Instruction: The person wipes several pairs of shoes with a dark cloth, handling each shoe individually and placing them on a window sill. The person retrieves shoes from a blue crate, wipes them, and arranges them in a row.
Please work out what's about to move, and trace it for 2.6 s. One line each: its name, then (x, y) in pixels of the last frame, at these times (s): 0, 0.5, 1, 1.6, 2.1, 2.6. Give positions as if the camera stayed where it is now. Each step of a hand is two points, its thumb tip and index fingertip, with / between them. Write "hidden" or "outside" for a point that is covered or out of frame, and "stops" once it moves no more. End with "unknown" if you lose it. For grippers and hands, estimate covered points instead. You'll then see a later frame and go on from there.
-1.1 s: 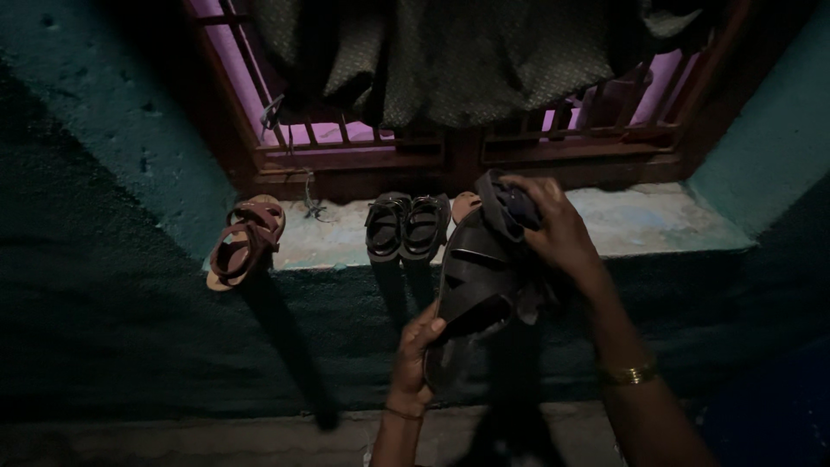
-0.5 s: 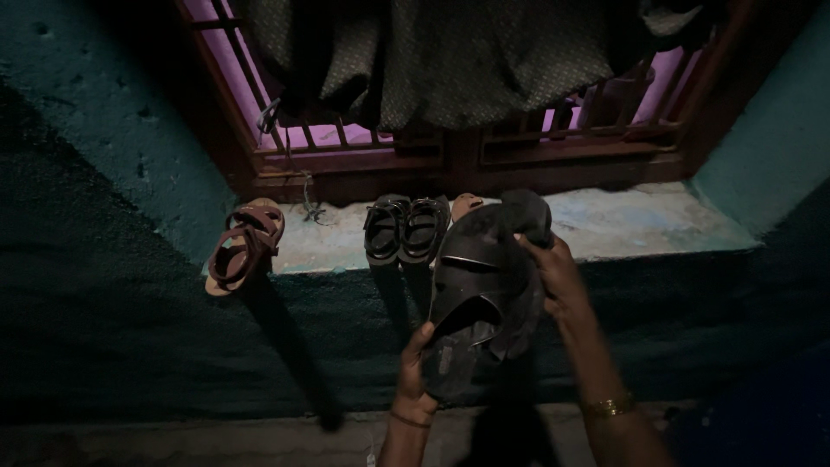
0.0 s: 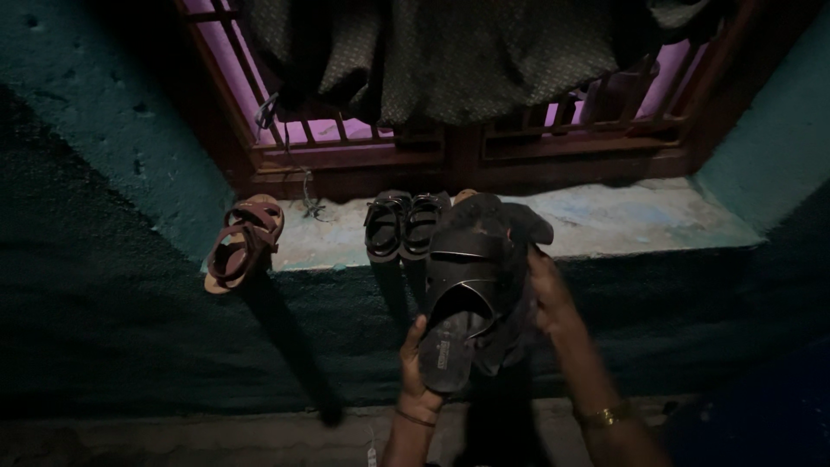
black slide sandal: (462, 288) (442, 278) (448, 275) (465, 277) (470, 277) (451, 273)
dark cloth: (517, 292) (486, 323) (514, 301) (496, 284) (498, 284) (474, 299)
left hand: (423, 318)/(447, 312) (404, 308)/(432, 306) (433, 306)/(459, 289) (456, 312)/(454, 281) (448, 304)/(458, 279) (424, 296)/(452, 289)
right hand: (523, 246)/(501, 254) (473, 321)/(482, 287) (523, 323)/(529, 275) (489, 322)/(476, 286) (493, 319)/(483, 286) (484, 373)/(460, 326)

